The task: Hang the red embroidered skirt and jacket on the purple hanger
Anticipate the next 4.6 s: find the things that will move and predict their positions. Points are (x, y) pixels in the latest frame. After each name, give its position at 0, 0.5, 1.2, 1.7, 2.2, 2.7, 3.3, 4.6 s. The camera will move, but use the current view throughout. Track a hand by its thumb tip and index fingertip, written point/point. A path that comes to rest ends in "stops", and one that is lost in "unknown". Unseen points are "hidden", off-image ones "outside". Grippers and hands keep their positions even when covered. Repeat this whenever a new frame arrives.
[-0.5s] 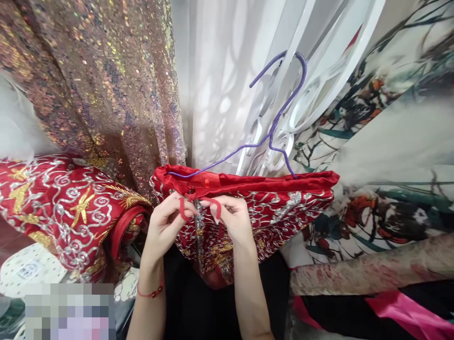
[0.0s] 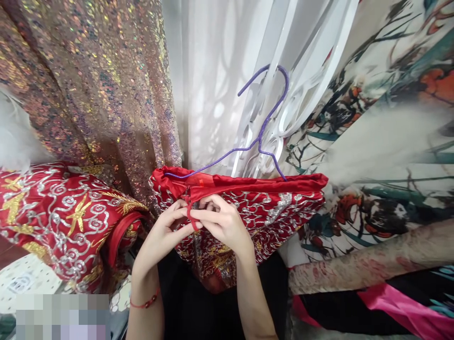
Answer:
red embroidered skirt: (238, 217) (239, 220) (232, 226) (231, 223) (234, 218) (235, 223) (234, 233) (231, 243)
red embroidered jacket: (71, 222) (71, 222) (71, 222) (71, 222) (71, 222) (71, 222) (71, 222) outside
left hand: (200, 224)/(201, 222) (194, 214)/(195, 217) (155, 176)/(158, 177) (159, 173)/(161, 174) (171, 164)/(169, 162) (176, 162)/(180, 174) (176, 177)/(179, 166) (108, 296)/(118, 278)
right hand: (198, 214)/(185, 216) (197, 209)/(188, 208) (220, 191)/(214, 189) (227, 196)/(222, 197) (301, 194)/(314, 180) (311, 196)/(307, 200) (314, 200)/(312, 198) outside

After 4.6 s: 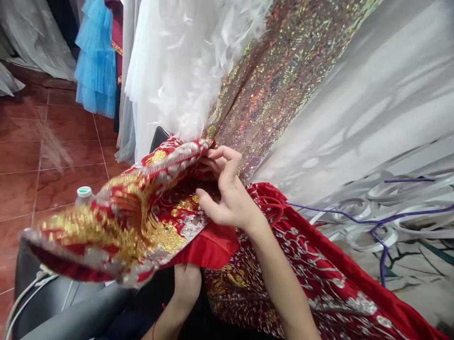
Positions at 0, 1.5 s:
red embroidered jacket: (142, 217) (245, 223)
left hand: (196, 242)/(195, 234) (254, 221)/(249, 220)
right hand: (195, 191)/(200, 146) (315, 202)/(308, 201)

